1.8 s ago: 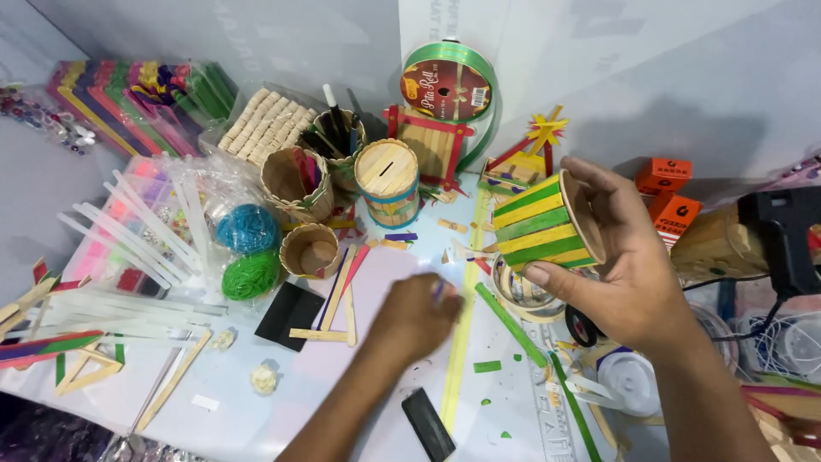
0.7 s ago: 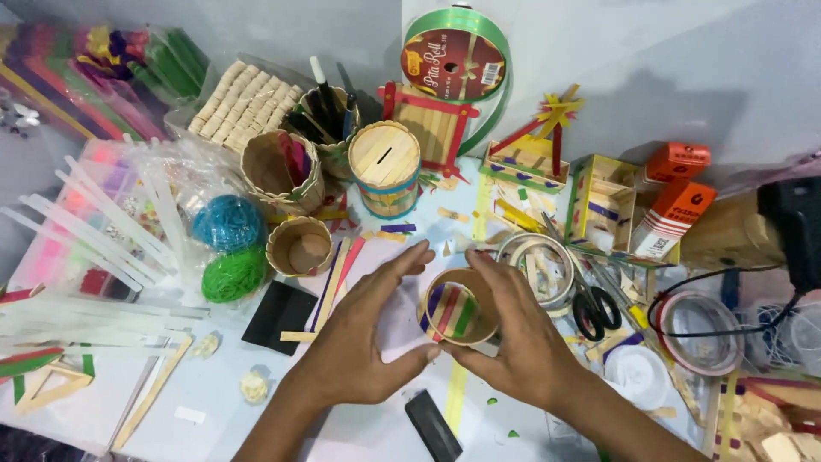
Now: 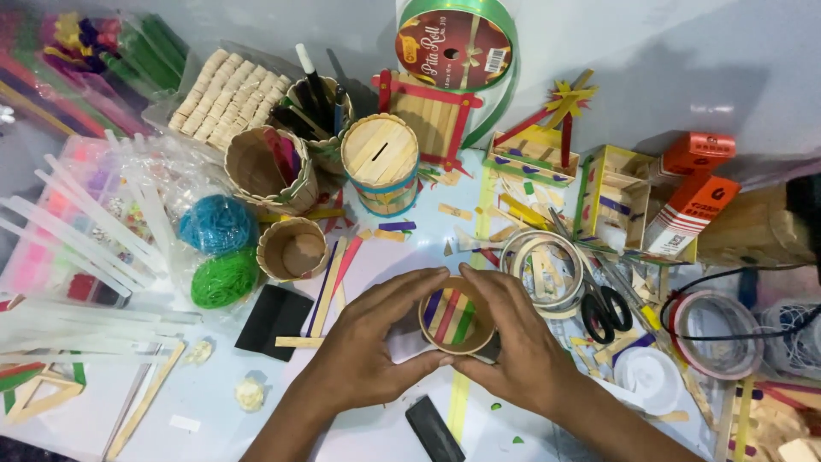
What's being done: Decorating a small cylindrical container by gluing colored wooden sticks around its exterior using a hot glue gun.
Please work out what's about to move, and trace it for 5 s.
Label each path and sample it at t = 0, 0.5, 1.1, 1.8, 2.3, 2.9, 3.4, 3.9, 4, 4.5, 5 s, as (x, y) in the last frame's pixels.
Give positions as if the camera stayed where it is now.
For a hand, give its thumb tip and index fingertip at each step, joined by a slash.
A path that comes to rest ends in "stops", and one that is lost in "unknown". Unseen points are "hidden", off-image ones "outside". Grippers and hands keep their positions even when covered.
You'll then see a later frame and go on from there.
left hand: (450, 355)/(447, 274) (433, 343)/(433, 272) (440, 345)/(437, 287) (432, 339)/(431, 276) (430, 342)/(430, 277) (403, 314)/(422, 261) (421, 320)/(426, 258) (424, 321)/(427, 259) (420, 319)/(425, 257) (392, 293)/(391, 267) (442, 336)/(439, 286)
right hand: (444, 359)/(464, 268) (453, 378)/(474, 261) (487, 343)/(478, 276) (486, 340)/(480, 267) (495, 350)/(487, 264) (433, 347)/(419, 277) (438, 350)/(418, 285) (439, 356)/(420, 283) (444, 358)/(422, 285) (508, 302)/(494, 246) (515, 327)/(495, 271)

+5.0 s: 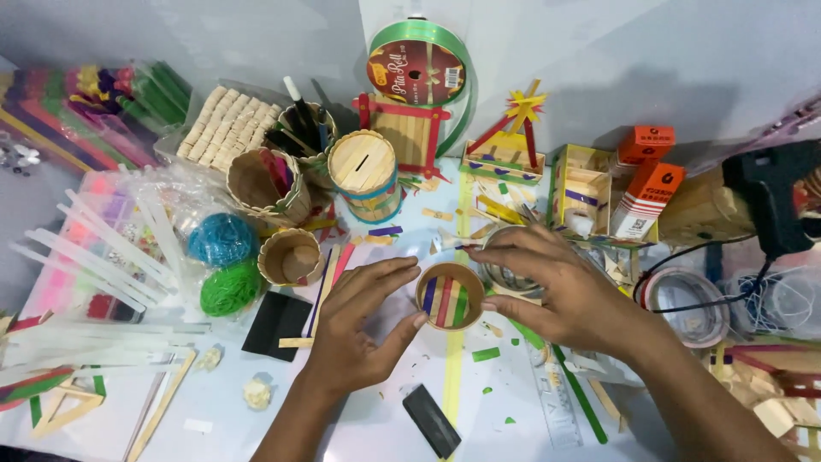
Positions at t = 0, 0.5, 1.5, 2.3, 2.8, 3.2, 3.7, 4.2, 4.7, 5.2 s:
left hand: (425, 315)/(419, 271) (445, 330)/(436, 266) (445, 330)/(434, 266) (442, 328)/(432, 265) (418, 307)/(418, 264) (411, 302)/(416, 261) (398, 288)/(406, 252) (450, 323)/(437, 260) (453, 321)/(443, 259) (459, 322)/(441, 259)
right hand: (491, 304)/(470, 257) (483, 320)/(462, 258) (479, 316)/(459, 267) (478, 316)/(456, 263) (488, 300)/(465, 258) (493, 303)/(472, 283) (487, 316)/(474, 294) (484, 323)/(469, 265) (484, 318)/(467, 268) (481, 321)/(466, 273)

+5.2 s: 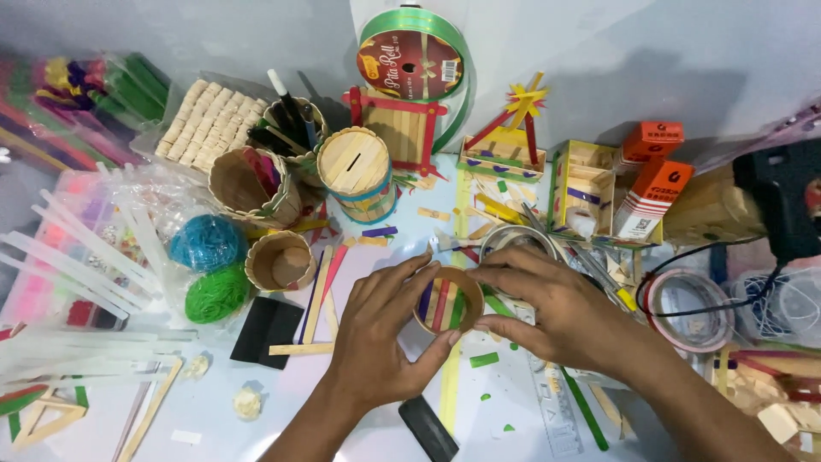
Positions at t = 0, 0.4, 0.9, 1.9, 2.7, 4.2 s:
paper cup covered in green and yellow sticks: (448, 302) (447, 303) (447, 302) (443, 303) (432, 305) (433, 309)
black hot glue gun: (781, 190) (781, 190) (787, 177) (788, 177) (466, 304) (444, 293)
right hand: (480, 329)/(463, 278) (561, 278)/(564, 218) (739, 205)/(783, 180) (773, 249)/(778, 199) (491, 327)/(451, 278) (463, 314)/(463, 294)

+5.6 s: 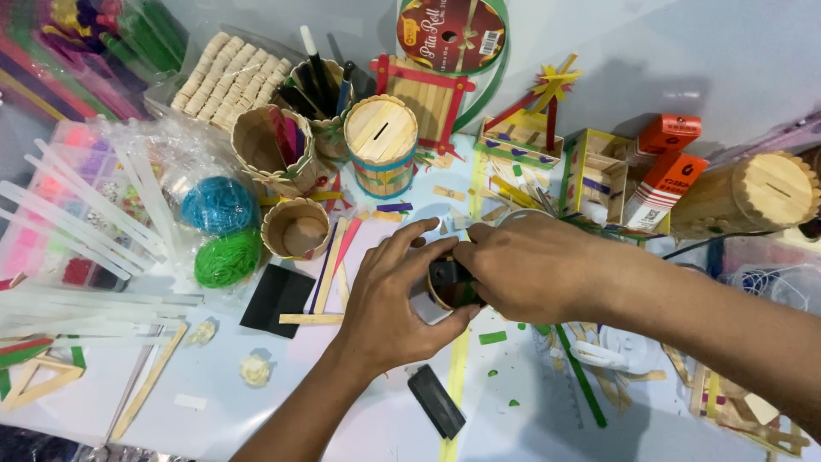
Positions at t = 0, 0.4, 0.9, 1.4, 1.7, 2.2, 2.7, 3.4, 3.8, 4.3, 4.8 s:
black hot glue gun: (450, 276) (449, 274) (471, 255) (512, 247) (525, 243) (503, 262) (469, 278) (455, 282) (457, 281) (504, 264) (468, 286)
right hand: (480, 283)/(476, 268) (474, 279)/(472, 267) (485, 279)/(497, 265) (520, 273)/(511, 264) (528, 277)/(523, 280) (518, 281)/(474, 250) (492, 272)/(458, 271) (480, 273)/(455, 280) (482, 274)/(452, 277) (557, 261)/(485, 251) (498, 280)/(458, 272)

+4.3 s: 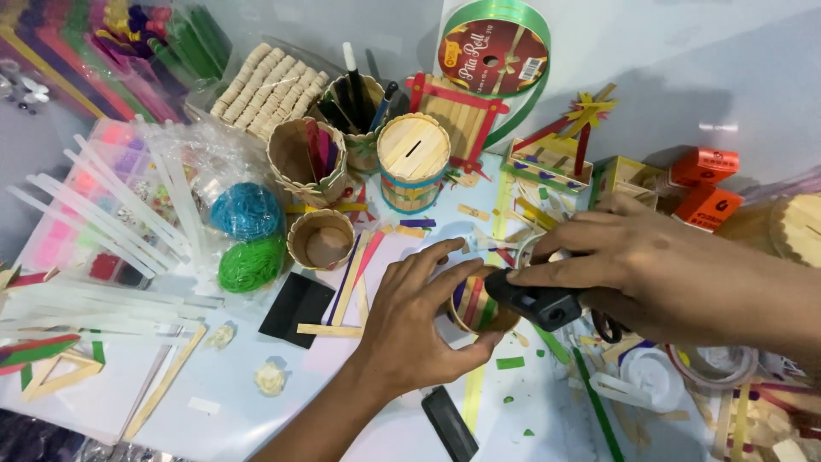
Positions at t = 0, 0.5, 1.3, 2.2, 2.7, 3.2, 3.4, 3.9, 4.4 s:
paper cup covered in green and yellow sticks: (481, 303) (480, 305) (478, 306) (487, 302) (496, 302) (497, 302) (496, 302) (495, 300) (497, 292)
black hot glue gun: (539, 300) (496, 317) (485, 308) (610, 311) outside outside outside outside (801, 203)
right hand: (585, 294)/(511, 278) (521, 307)/(480, 297) (505, 301)/(483, 296) (643, 306)/(588, 276) (818, 229)/outside outside outside (798, 247)/outside (647, 313)/(675, 257)

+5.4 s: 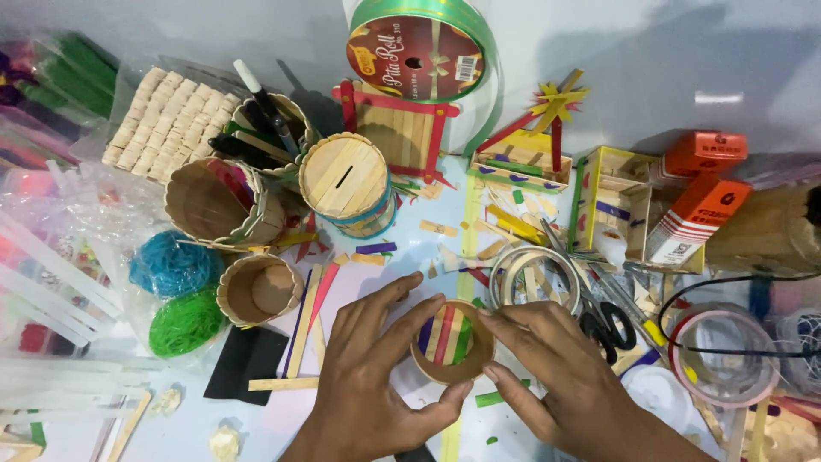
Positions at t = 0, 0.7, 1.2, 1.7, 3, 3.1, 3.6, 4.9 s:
paper cup covered in green and yellow sticks: (452, 343) (453, 343) (453, 347) (455, 345) (449, 365) (449, 365) (450, 369) (445, 372)
left hand: (467, 383)/(442, 296) (467, 381)/(441, 298) (436, 378)/(412, 292) (407, 357)/(408, 296) (412, 361)/(408, 304) (410, 357)/(410, 304) (414, 349)/(416, 311) (431, 388)/(430, 320)
right hand: (490, 370)/(486, 311) (489, 371)/(484, 314) (482, 392)/(486, 294) (474, 383)/(481, 284) (448, 408)/(467, 304) (448, 410)/(468, 305) (457, 408)/(464, 316) (455, 404)/(467, 314)

